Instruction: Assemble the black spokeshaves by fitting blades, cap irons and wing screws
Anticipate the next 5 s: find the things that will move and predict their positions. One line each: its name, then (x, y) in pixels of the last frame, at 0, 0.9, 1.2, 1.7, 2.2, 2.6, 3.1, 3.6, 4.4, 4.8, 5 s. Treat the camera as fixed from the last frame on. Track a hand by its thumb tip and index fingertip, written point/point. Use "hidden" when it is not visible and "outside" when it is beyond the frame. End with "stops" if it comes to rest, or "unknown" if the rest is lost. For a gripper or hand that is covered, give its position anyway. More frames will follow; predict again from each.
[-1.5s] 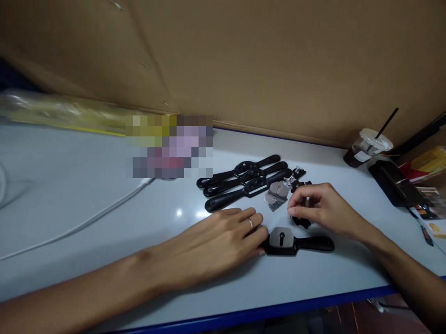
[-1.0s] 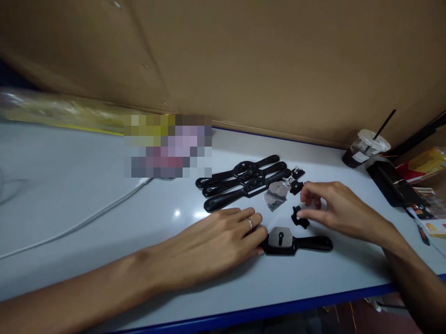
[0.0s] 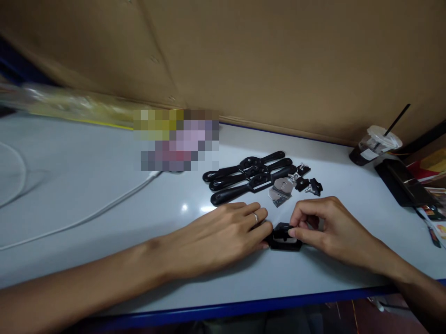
silver wing screw: (307, 189) (307, 189) (307, 189) (306, 192) (304, 195) (303, 193) (305, 198) (289, 225) (284, 226) (286, 230) (283, 227)
right hand: (291, 231)/(297, 237) (326, 168)/(334, 181) (313, 188)/(316, 189) (314, 194)/(313, 197) (318, 184)/(316, 188) (303, 198)/(304, 196) (307, 202)/(303, 206) (288, 228)/(292, 230) (282, 228)/(288, 233) (283, 225)/(295, 233) (285, 221)/(294, 231)

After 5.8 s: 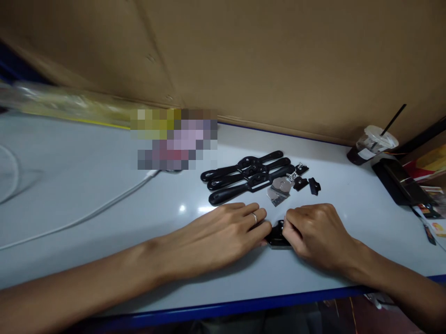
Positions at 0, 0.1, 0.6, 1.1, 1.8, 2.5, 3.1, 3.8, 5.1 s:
right hand: (288, 222)/(294, 237) (289, 223)/(298, 240) (280, 223)/(280, 230) (286, 219)/(291, 229) (287, 231)/(296, 248) (292, 210)/(305, 233) (282, 211)/(274, 220) (286, 208)/(286, 223) (287, 220)/(284, 230)

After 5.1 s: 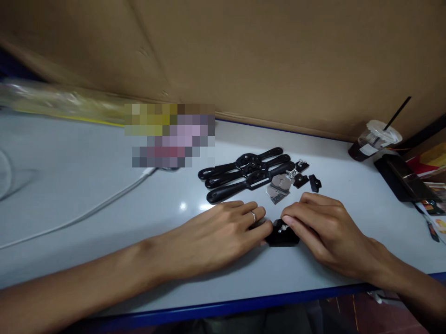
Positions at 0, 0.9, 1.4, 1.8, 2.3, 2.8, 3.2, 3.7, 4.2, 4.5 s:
left hand: (265, 238)/(261, 236) (264, 236)/(260, 235) (265, 234)/(262, 235) (263, 235)/(259, 237) (265, 236)/(260, 234) (263, 235)/(271, 221) (264, 236)/(268, 223) (258, 231)/(261, 231) stops
right hand: (286, 218)/(284, 228) (286, 220)/(283, 227) (286, 222)/(283, 232) (284, 230)/(281, 240) (297, 216)/(292, 221) (304, 230)/(293, 231) (305, 229)/(296, 232) (307, 227)/(300, 234) (291, 231)/(287, 226) (282, 219)/(288, 229)

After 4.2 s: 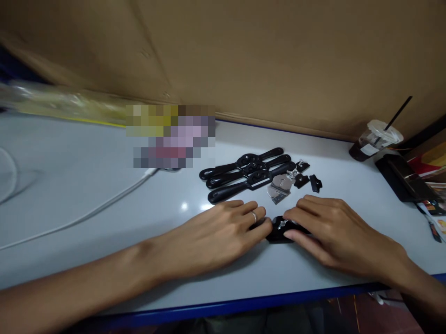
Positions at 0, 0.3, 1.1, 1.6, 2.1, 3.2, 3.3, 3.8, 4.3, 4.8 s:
black spokeshave body: (282, 232) (276, 234) (283, 231) (284, 232) (281, 232) (274, 237) (275, 238) (283, 229) (282, 213) (324, 159)
black cap iron: (281, 230) (275, 232) (283, 230) (284, 229) (281, 229) (272, 234) (274, 235) (283, 225) (283, 210) (324, 157)
silver wing screw: (282, 225) (282, 224) (284, 224) (284, 223) (282, 225) hidden hidden (283, 220) (285, 206) (327, 154)
left hand: (258, 231)/(258, 234) (259, 231)/(260, 234) (262, 234)/(258, 233) (263, 234)/(258, 233) (265, 233)/(260, 232) (257, 233)/(259, 243) (263, 235)/(260, 241) (263, 228)/(262, 224) (261, 209)/(262, 201) (244, 184)/(250, 174)
right hand: (291, 231)/(287, 226) (282, 219)/(288, 229) (293, 208)/(304, 216) (305, 230)/(306, 226) (291, 227)/(300, 230) (285, 219)/(288, 228) (283, 218)/(289, 230) (315, 226)/(305, 223) (304, 212)/(303, 214) (330, 167)/(333, 172)

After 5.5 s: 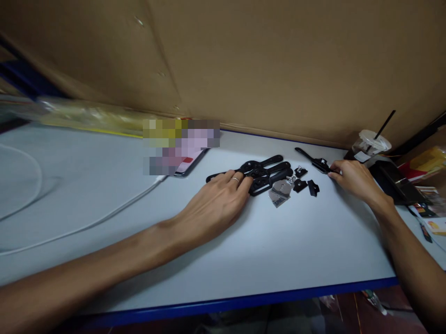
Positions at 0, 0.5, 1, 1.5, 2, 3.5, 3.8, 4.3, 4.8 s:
black cap iron: (313, 188) (313, 188) (317, 188) (293, 205) (284, 216) (281, 228) stops
black spokeshave body: (260, 186) (265, 189) (280, 230) stops
black cap iron: (300, 186) (300, 186) (300, 186) (300, 186) (300, 186) (302, 188) (303, 189) (303, 198) (308, 200)
left hand: (242, 191)/(246, 190) (238, 201)/(257, 189) (258, 233)/(269, 228) (266, 233)/(269, 223) (262, 227)/(260, 228) (260, 228)/(256, 234) stops
right hand: (331, 173)/(330, 173) (330, 172)/(329, 170) (315, 195)/(315, 185) (297, 204)/(294, 210) (288, 212)/(287, 208) (303, 193)/(297, 186) (304, 189)/(300, 192) (303, 190)/(302, 193) (288, 202)/(288, 201)

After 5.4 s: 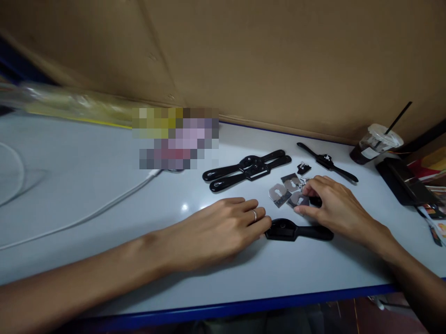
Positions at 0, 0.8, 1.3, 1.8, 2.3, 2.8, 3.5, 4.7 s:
slotted steel blade: (299, 199) (313, 206) (292, 205) (295, 204) (292, 199) (291, 206) (284, 218) (283, 220)
right hand: (297, 207)/(307, 199) (306, 189)/(303, 192) (295, 204)/(295, 196) (297, 196)/(299, 200) (297, 197)/(300, 190) (295, 199)/(293, 201) (290, 213)/(282, 219) (309, 183)/(310, 186)

